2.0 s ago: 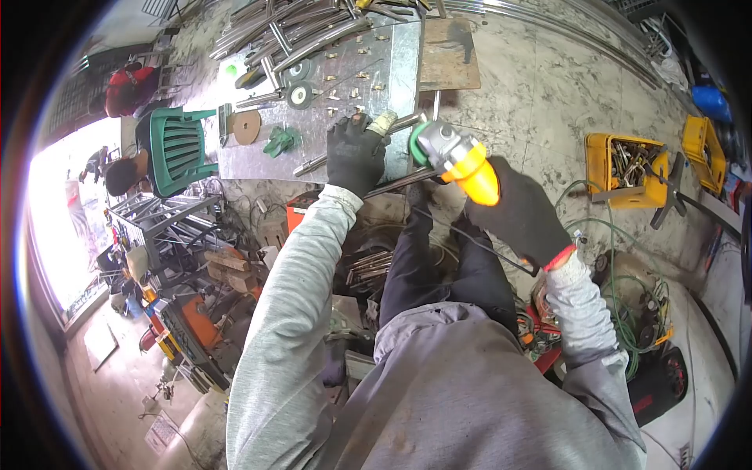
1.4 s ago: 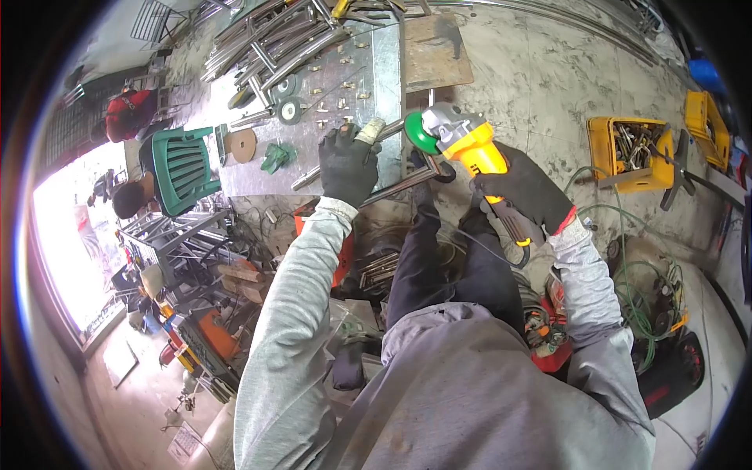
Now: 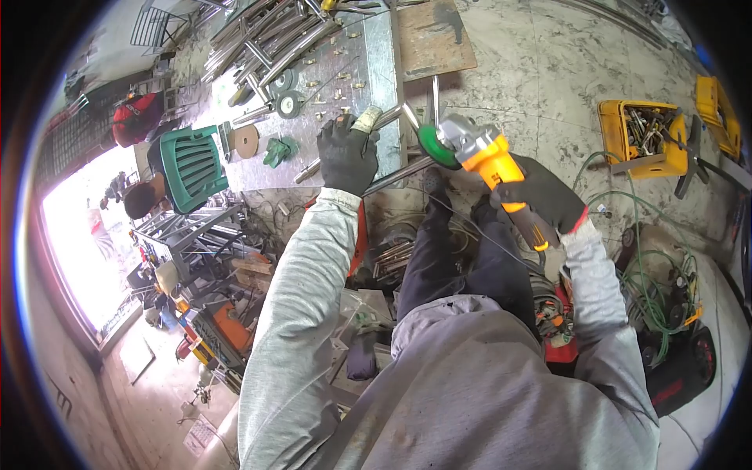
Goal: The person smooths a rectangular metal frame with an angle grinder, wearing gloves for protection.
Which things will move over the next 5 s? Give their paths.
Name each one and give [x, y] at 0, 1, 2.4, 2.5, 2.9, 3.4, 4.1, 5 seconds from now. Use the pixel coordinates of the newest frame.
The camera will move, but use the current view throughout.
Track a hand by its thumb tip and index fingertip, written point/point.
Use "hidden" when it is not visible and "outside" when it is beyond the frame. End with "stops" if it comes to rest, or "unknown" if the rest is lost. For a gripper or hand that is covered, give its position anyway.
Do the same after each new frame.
yellow angle grinder with green disc: [491, 162] [457, 164] [451, 165] [448, 142] [448, 146] [450, 143] [471, 175] [481, 173]
right hand: [497, 192]/[484, 176] [470, 197]/[479, 165] [462, 199]/[472, 163] [455, 180]/[467, 143] [459, 182]/[467, 147] [461, 181]/[468, 149] [471, 211]/[477, 178] [484, 212]/[477, 176]

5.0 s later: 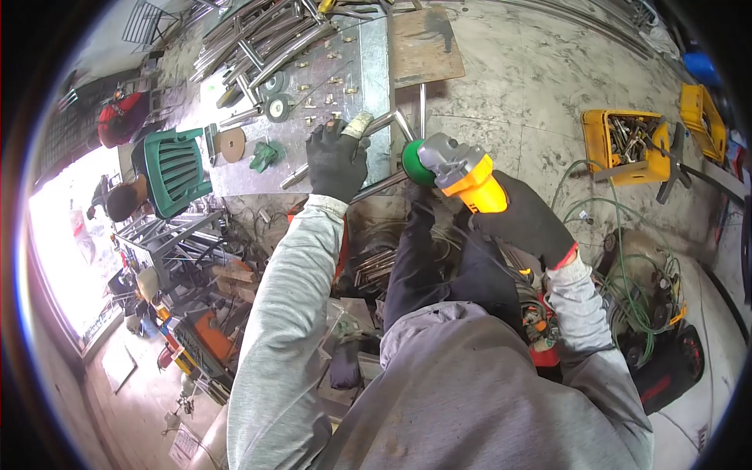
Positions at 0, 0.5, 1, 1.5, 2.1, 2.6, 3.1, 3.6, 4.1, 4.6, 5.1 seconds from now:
yellow angle grinder with green disc: [472, 181] [475, 169] [470, 147] [494, 213] [473, 138] [482, 186] [461, 178] [526, 232] [431, 225] [418, 153] [429, 156]
left hand: [356, 145]/[359, 116] [356, 145]/[360, 116] [358, 144]/[363, 114] [360, 142]/[363, 114] [359, 141]/[363, 114] [360, 141]/[363, 114] [361, 141]/[362, 117] [356, 136]/[346, 116] [345, 144]/[331, 139] [340, 143]/[338, 141] [343, 146]/[338, 137]
right hand: [475, 220]/[468, 184] [478, 205]/[468, 180] [478, 166]/[465, 164] [492, 246]/[485, 217] [483, 162]/[466, 145] [494, 229]/[490, 192] [474, 220]/[476, 181] [511, 266]/[521, 241] [434, 263]/[450, 228] [422, 194]/[444, 168] [424, 201]/[437, 169]

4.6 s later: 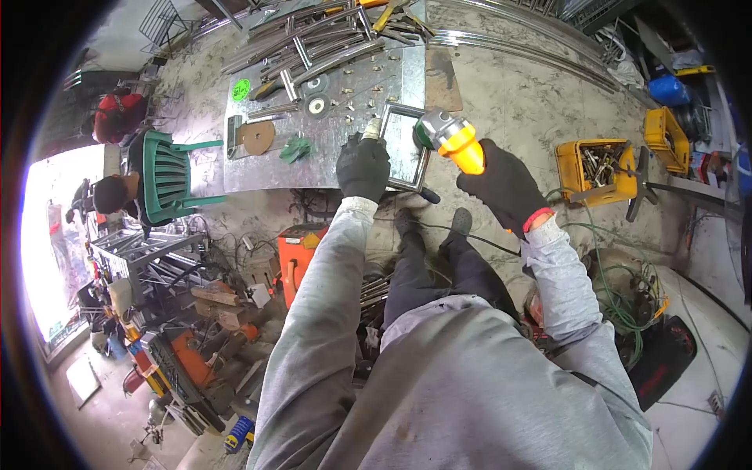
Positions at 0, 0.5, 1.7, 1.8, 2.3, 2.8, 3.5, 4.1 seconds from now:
yellow angle grinder with green disc: [459, 146] [466, 150] [488, 223] [507, 217] [464, 194] [295, 234] [266, 286] [280, 277]
rectangular steel tube frame: [402, 148] [403, 147] [401, 147] [401, 147] [401, 147] [401, 147] [414, 153] [423, 146]
left hand: [378, 142]/[372, 143] [379, 146]/[372, 140] [359, 146]/[351, 134] [345, 158]/[336, 139] [458, 268]/[440, 217] [313, 268]/[309, 252] [290, 306]/[287, 294] [302, 300]/[303, 289]
right hand: [464, 177]/[477, 160] [463, 185]/[470, 163] [479, 251]/[484, 223] [494, 241]/[498, 218] [449, 220]/[446, 191] [434, 199]/[418, 176] [383, 142]/[395, 135] [423, 126]/[419, 130]

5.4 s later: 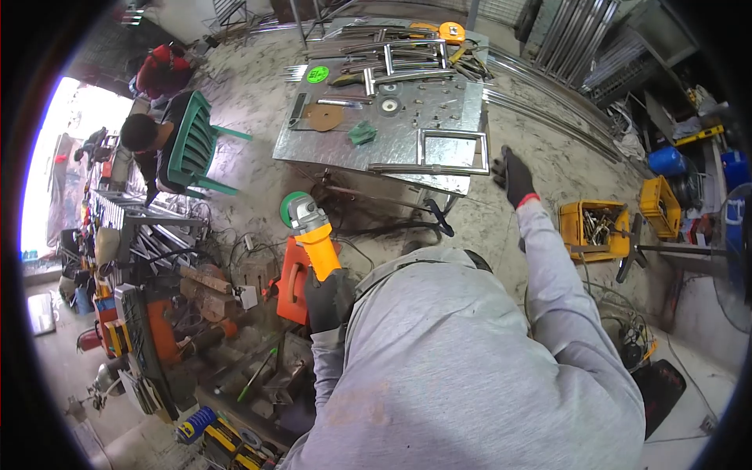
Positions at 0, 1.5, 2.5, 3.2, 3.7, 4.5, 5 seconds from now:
yellow angle grinder with green disc: [316, 243] [593, 256] [587, 212] [610, 195] [601, 185] [609, 190] [610, 194]
green lump of polishing compound: [362, 134] [362, 134] [367, 134] [504, 149] [572, 187] [575, 143] [576, 157]
left hand: [334, 272]/[332, 263] [427, 178]/[434, 161] [371, 141]/[357, 125] [485, 149]/[501, 141] [555, 171]/[567, 180] [557, 126]/[569, 132] [577, 157]/[567, 144]
right hand: [504, 144]/[497, 154] [576, 269]/[574, 257] [574, 226]/[568, 224] [603, 209]/[596, 203] [596, 204]/[587, 193] [604, 208]/[595, 197] [607, 213]/[598, 203]

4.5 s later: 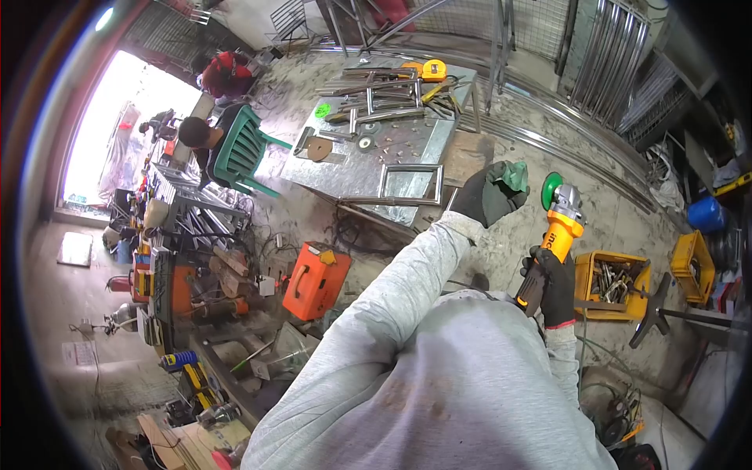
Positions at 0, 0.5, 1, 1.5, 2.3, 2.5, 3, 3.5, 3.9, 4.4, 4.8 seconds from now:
yellow angle grinder with green disc: [559, 233] [559, 238] [559, 234] [559, 233] [557, 235] [557, 234] [552, 232] [552, 227] [545, 214] [471, 239] [455, 262]
green lump of polishing compound: [513, 177] [516, 193] [527, 199] [529, 196] [532, 184] [526, 186] [517, 184] [367, 209] [323, 204] [331, 167] [326, 166]
left hand: [494, 160]/[513, 165] [517, 193]/[516, 180] [528, 212]/[525, 181] [531, 208]/[527, 179] [530, 196]/[528, 163] [528, 196]/[524, 169] [516, 189]/[515, 168] [349, 214]/[366, 199] [312, 198]/[315, 194] [321, 163]/[314, 156] [387, 209]/[389, 192]
right hand: [544, 253]/[543, 241] [544, 259]/[543, 248] [545, 255]/[543, 244] [544, 255]/[543, 244] [542, 258]/[540, 245] [542, 257]/[540, 245] [540, 257]/[534, 240] [557, 244]/[534, 227] [537, 227]/[534, 218] [451, 256]/[464, 248] [433, 280]/[448, 271]

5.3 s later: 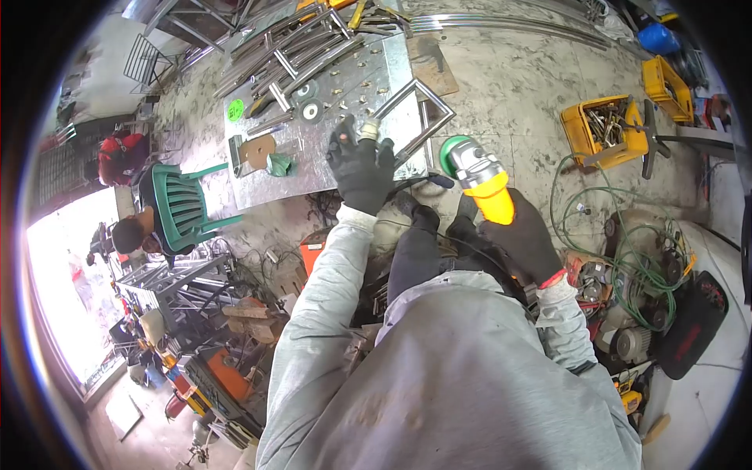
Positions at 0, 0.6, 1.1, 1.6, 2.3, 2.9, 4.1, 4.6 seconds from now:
yellow angle grinder with green disc: [485, 188] [457, 153] [458, 160] [461, 164] [464, 167] [465, 166] [469, 183] [454, 180]
rectangular steel tube frame: [409, 121] [408, 121] [408, 118] [406, 119] [406, 120] [406, 120] [412, 128] [429, 120]
left hand: [392, 147]/[376, 129] [382, 143]/[371, 116] [379, 142]/[369, 114] [378, 140]/[371, 116] [379, 139]/[372, 113] [379, 139]/[371, 113] [408, 127]/[401, 119] [415, 137]/[408, 132]
right hand: [483, 225]/[494, 200] [456, 187]/[470, 165] [457, 193]/[468, 168] [459, 198]/[465, 173] [463, 196]/[467, 168] [462, 196]/[466, 168] [468, 220]/[472, 190] [460, 213]/[463, 190]

